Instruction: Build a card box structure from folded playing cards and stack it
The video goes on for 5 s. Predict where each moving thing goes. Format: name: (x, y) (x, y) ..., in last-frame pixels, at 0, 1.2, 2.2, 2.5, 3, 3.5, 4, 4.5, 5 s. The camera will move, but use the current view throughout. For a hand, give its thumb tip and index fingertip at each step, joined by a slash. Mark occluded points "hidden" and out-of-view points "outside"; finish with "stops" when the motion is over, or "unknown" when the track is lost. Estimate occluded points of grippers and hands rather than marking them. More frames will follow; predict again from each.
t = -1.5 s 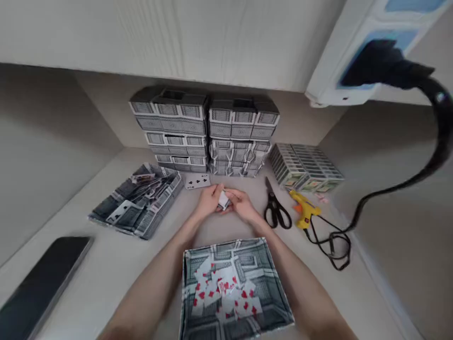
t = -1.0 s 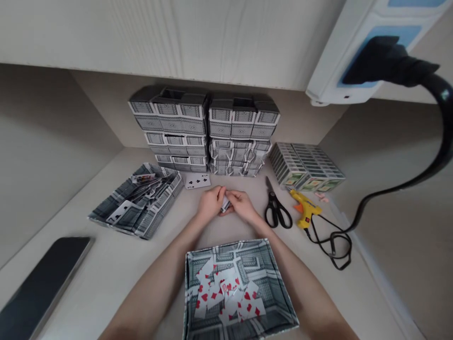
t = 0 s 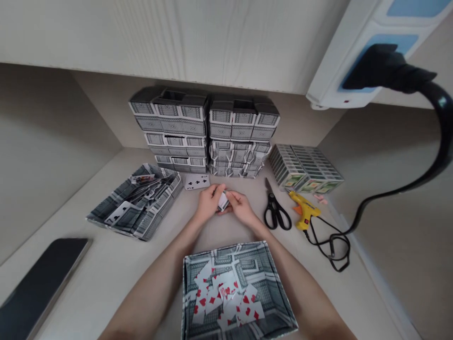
folded playing card unit: (223, 201) (224, 201) (227, 186) (225, 188) (227, 194) (226, 191) stops
left hand: (224, 187)/(226, 191) (224, 187)/(221, 199) (224, 189)/(219, 178) (218, 188)/(219, 180) (222, 188)/(224, 186) (218, 186)/(221, 183) (222, 189)/(219, 185) (231, 200)/(225, 200) (226, 201)/(225, 202)
right hand: (226, 194)/(221, 199) (226, 193)/(224, 201) (228, 190)/(229, 188) (229, 190)/(226, 188) (230, 194)/(229, 193) (232, 191)/(230, 187) (242, 185)/(240, 184) (238, 187)/(236, 182) (233, 189)/(232, 183)

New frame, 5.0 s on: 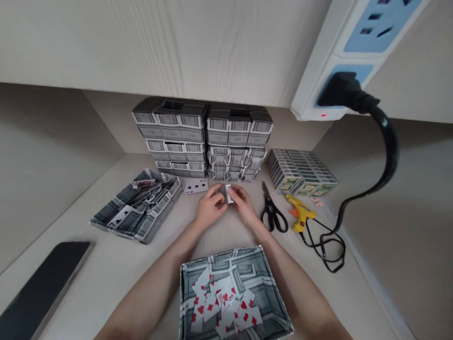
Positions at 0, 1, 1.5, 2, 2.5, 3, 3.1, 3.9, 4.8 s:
left hand: (224, 204)/(223, 206) (228, 209)/(233, 203) (227, 198)/(223, 195) (225, 198)/(219, 185) (225, 204)/(227, 184) stops
right hand: (231, 193)/(229, 187) (229, 199)/(229, 191) (222, 205)/(230, 187) (235, 192)/(235, 184) (232, 194)/(231, 190) stops

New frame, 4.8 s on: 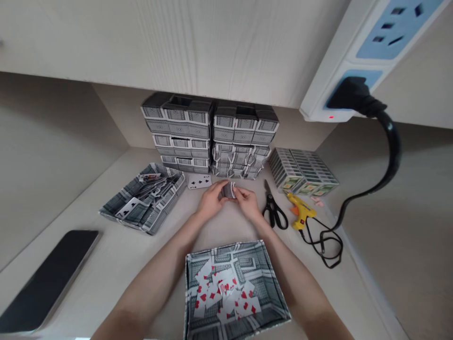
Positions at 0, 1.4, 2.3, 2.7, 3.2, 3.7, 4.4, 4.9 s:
folded playing card unit: (229, 190) (230, 189) (230, 189) (228, 190) (224, 201) (224, 209) stops
five of clubs playing card: (200, 181) (200, 181) (200, 181) (200, 181) (201, 180) (209, 183) (228, 186) (234, 189)
left hand: (225, 198)/(229, 183) (232, 199)/(231, 181) (228, 190)/(225, 197) (225, 188)/(225, 194) (213, 187)/(212, 181) (215, 187)/(212, 188) (217, 186)/(219, 182) (222, 195)/(222, 190)
right hand: (234, 190)/(228, 189) (235, 191)/(232, 189) (231, 190)/(228, 192) (228, 192)/(227, 195) (228, 194)/(235, 207) (230, 191)/(232, 204) (239, 186)/(237, 191) (239, 190)/(242, 185)

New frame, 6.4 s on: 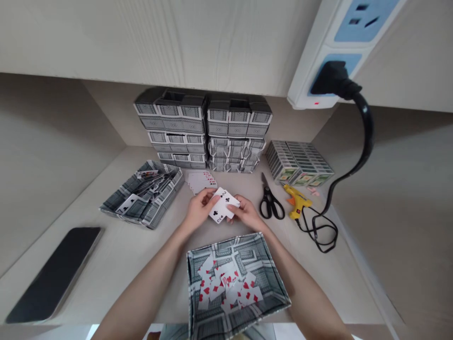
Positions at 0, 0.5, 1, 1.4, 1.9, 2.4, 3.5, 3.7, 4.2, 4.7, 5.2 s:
two of clubs playing card: (220, 207) (227, 205) (227, 203) (227, 203) (227, 203) (226, 203) (229, 200) (229, 200) (228, 202) stops
left hand: (219, 198)/(218, 191) (224, 203)/(225, 202) (220, 195)/(215, 208) (222, 199)/(221, 190) (221, 196)/(220, 196) (221, 197)/(221, 198) (218, 199)/(218, 206) (220, 198)/(219, 207) (224, 200)/(224, 206) (226, 200)/(221, 208) (224, 197)/(218, 208)
right hand: (228, 206)/(230, 207) (235, 197)/(236, 209) (232, 200)/(233, 207) (232, 200)/(232, 204) (230, 201)/(231, 205) (230, 203)/(231, 205) (233, 200)/(234, 205) (233, 201)/(234, 206) (231, 202)/(234, 207) (231, 203)/(233, 205) (228, 205)/(228, 206)

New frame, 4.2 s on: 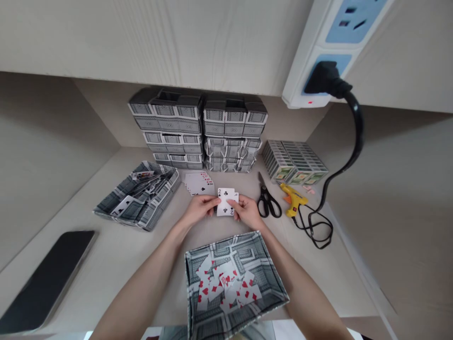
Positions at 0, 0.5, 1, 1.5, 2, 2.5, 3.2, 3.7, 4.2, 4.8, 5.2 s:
left hand: (222, 200)/(221, 206) (224, 200)/(219, 208) (221, 197)/(215, 208) (221, 198)/(216, 214) (218, 196)/(218, 211) (217, 195)/(216, 213) (222, 203)/(219, 206) (223, 200)/(217, 204) (225, 207)/(221, 212) (224, 205)/(224, 210) (227, 209)/(227, 212)
right hand: (228, 202)/(231, 207) (228, 203)/(230, 205) (226, 205)/(226, 207) (226, 206)/(225, 205) (227, 206)/(225, 205) (230, 203)/(229, 209) (233, 198)/(232, 203) (236, 197)/(230, 198) (235, 200)/(233, 206) (237, 197)/(235, 196) (239, 198)/(237, 196)

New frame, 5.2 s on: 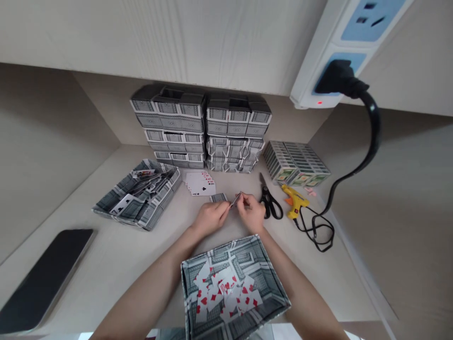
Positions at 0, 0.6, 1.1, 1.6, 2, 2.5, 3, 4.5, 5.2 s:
five of clubs playing card: (236, 198) (236, 196) (236, 196) (234, 193) (236, 194) (235, 193) (232, 202) (223, 205) (231, 198)
two of clubs playing card: (234, 201) (232, 200) (232, 199) (229, 196) (232, 196) (226, 194) (225, 204) (216, 206) (224, 199)
left hand: (229, 209)/(229, 212) (228, 207)/(226, 211) (228, 206)/(225, 209) (223, 200)/(221, 203) (230, 206)/(226, 207) (226, 199)/(224, 196) (224, 205)/(224, 201) (227, 201)/(227, 201) (216, 190)/(225, 192)
right hand: (240, 199)/(239, 196) (237, 200)/(235, 203) (237, 199)/(235, 199) (237, 198)/(234, 198) (239, 199)/(239, 202) (243, 194)/(239, 204) (232, 205)/(234, 209) (221, 212)/(225, 219) (228, 204)/(228, 209)

